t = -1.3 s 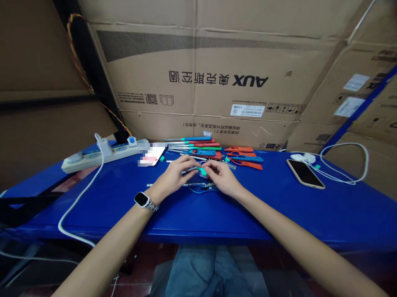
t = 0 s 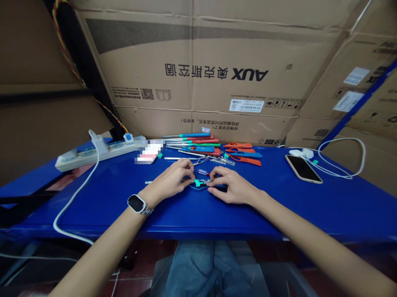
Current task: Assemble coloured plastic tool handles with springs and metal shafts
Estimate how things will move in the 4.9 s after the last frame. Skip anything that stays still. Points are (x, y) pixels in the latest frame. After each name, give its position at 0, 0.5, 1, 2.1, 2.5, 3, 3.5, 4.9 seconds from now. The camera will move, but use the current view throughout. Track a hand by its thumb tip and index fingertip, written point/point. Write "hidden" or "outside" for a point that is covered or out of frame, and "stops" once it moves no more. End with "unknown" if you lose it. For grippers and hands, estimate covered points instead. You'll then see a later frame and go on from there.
blue handle cover half: (204, 149) (204, 149) (204, 149) (204, 149) (204, 149) (204, 149) (202, 149) (206, 178)
left hand: (194, 179)/(195, 182) (197, 180)/(197, 183) (195, 182)/(196, 180) (195, 186)/(195, 189) (195, 186)/(197, 188) (192, 182)/(195, 186) (189, 180)/(193, 181) (192, 188)/(191, 178)
right hand: (210, 191)/(206, 189) (210, 188)/(208, 191) (200, 184)/(198, 179) (202, 181)/(203, 184) (203, 180)/(202, 182) (201, 182)/(203, 184) (203, 159)/(200, 155) (210, 184)/(206, 175)

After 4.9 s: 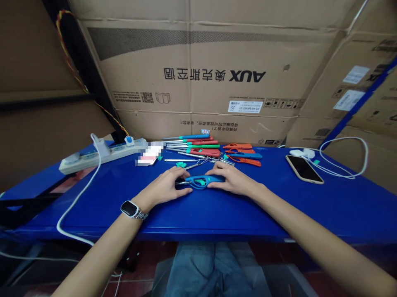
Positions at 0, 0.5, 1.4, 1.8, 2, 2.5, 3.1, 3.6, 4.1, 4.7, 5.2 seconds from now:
green plastic trigger: (202, 182) (202, 183) (202, 185) hidden hidden hidden (200, 190) (198, 189) (198, 190) (199, 190) (201, 190)
blue handle cover half: (205, 180) (204, 181) (204, 182) (203, 183) (204, 183) (201, 183) (204, 186) (202, 188) (202, 189) (202, 187) (205, 188)
left hand: (191, 190)/(190, 179) (192, 190)/(191, 181) (202, 190)/(197, 183) (197, 188)/(194, 183) (196, 188)/(194, 184) (195, 188)/(194, 182) (194, 186)/(196, 185) (197, 196)/(194, 187) (196, 198)/(191, 188) (192, 191)/(194, 184) (193, 188)/(192, 187)
right hand: (209, 185)/(205, 176) (206, 188)/(202, 178) (206, 189)/(206, 182) (206, 191)/(207, 183) (207, 188)/(207, 185) (207, 188)/(210, 187) (207, 189)/(211, 188) (204, 188)/(207, 188) (203, 192)/(206, 187) (205, 194)/(214, 192) (207, 193)/(210, 186)

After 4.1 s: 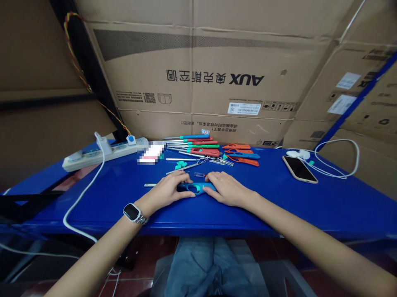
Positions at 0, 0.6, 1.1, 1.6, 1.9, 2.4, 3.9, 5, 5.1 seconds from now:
blue handle cover half: (202, 186) (202, 185) (205, 186) (196, 186) (195, 185) (195, 185) (195, 182) (195, 186) (197, 186)
left hand: (196, 195)/(192, 186) (193, 189)/(194, 183) (194, 186)/(192, 185) (181, 191)/(183, 188) (183, 187)/(183, 188) (184, 187)/(184, 188) (182, 186)/(182, 188) (187, 187)/(185, 187) (188, 186)/(186, 188)
right hand: (203, 190)/(206, 185) (205, 192)/(214, 190) (207, 191)/(209, 184) (190, 192)/(189, 186) (191, 190)/(190, 187) (190, 189)/(189, 187) (190, 187)/(189, 183) (190, 191)/(190, 188) (189, 191)/(190, 188)

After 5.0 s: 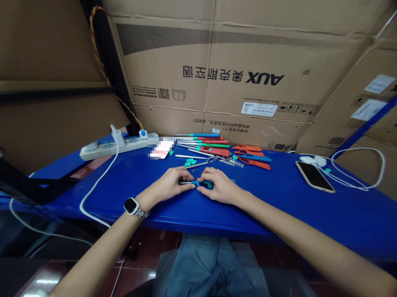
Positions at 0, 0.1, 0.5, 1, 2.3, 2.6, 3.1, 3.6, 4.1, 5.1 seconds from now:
blue handle body with metal shaft: (195, 183) (197, 183) (200, 184) (200, 180) (186, 147) (199, 159) (202, 163) (200, 165) (203, 169) (204, 164)
green plastic collar: hidden hidden hidden hidden (198, 154) (230, 154) (230, 152) (228, 155) (232, 165) (231, 157)
left hand: (196, 184)/(193, 184) (197, 183)/(194, 185) (195, 184)/(193, 185) (198, 180)/(197, 179) (193, 147)/(189, 156) (204, 160)/(202, 167) (206, 165)/(198, 174) (205, 167)/(199, 174) (205, 172)/(203, 176) (207, 167)/(201, 174)
right hand: (198, 189)/(199, 186) (198, 188)/(198, 185) (209, 188)/(212, 182) (214, 189)/(217, 188) (196, 158)/(198, 158) (229, 148)/(230, 153) (230, 151)/(228, 153) (229, 154)/(230, 158) (230, 168)/(233, 168) (231, 154)/(231, 160)

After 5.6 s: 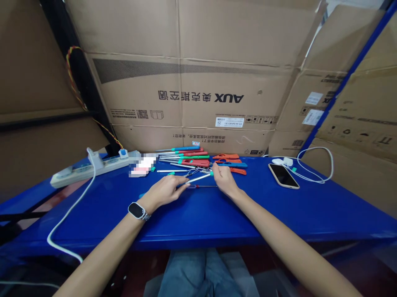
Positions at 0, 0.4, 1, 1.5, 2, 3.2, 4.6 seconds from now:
blue handle body with metal shaft: (188, 181) (193, 180) (198, 173) (203, 172) (204, 163) (183, 196) (171, 199)
green plastic trigger: hidden hidden hidden hidden (195, 171) hidden (177, 196)
blue handle cover half: hidden hidden (188, 177) (194, 176) (192, 171) (192, 195) (186, 197)
green plastic collar: (212, 173) (199, 178) (194, 174) (203, 172) (207, 160) (179, 196) (160, 203)
small clear-handled screwdriver: (196, 186) (196, 186) (196, 186) (196, 186) hidden hidden (192, 169)
left hand: (190, 185)/(190, 188) (194, 183)/(196, 184) (192, 185)/(192, 158) (189, 184)/(182, 185) (192, 181)/(193, 179) (191, 202)/(187, 192) (175, 170)/(171, 181)
right hand: (212, 162)/(221, 177) (198, 167)/(205, 181) (194, 166)/(200, 178) (207, 166)/(209, 177) (185, 180)/(189, 177) (190, 204)/(186, 194) (187, 169)/(193, 167)

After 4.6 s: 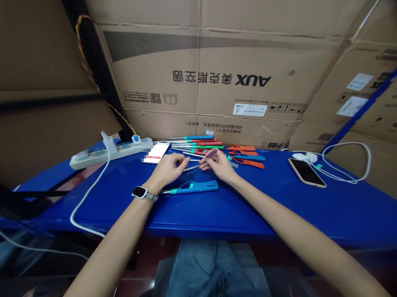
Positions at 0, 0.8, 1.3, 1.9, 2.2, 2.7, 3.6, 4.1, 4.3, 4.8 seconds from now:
small clear-handled screwdriver: (207, 158) (224, 154) (223, 155) (223, 158) (221, 158) (217, 159) stops
left hand: (190, 158)/(184, 169) (205, 182)/(202, 176) (203, 171)/(201, 173) (211, 186)/(208, 179) (211, 185)/(208, 179) (211, 185)/(209, 180) (210, 186)/(209, 179) (222, 148)/(215, 153) (221, 150)/(219, 156) (225, 147)/(217, 152)
right hand: (202, 158)/(207, 156) (222, 153)/(227, 153) (219, 154)/(224, 153) (218, 155)/(221, 157) (216, 157)/(220, 158) (211, 160)/(216, 161) (209, 160)/(215, 161) (209, 161)/(218, 162) (212, 160)/(211, 156) (209, 160)/(219, 161)

